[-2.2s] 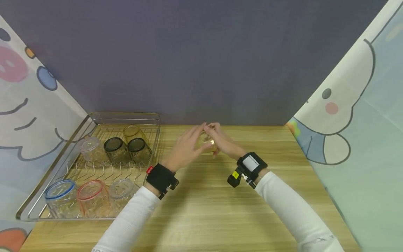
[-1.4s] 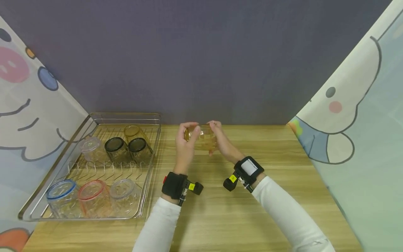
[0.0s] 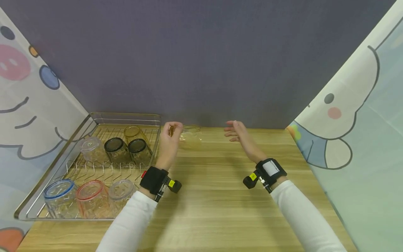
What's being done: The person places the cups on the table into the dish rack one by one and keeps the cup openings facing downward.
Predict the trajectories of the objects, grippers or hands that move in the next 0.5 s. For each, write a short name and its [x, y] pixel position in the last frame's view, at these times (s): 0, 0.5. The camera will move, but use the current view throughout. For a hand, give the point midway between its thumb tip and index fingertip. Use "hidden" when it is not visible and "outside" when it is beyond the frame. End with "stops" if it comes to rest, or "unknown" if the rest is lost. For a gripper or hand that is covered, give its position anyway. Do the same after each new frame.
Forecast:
amber glass cup: [187, 137] [160, 125]
left hand: [179, 125] [152, 112]
right hand: [231, 122] [248, 117]

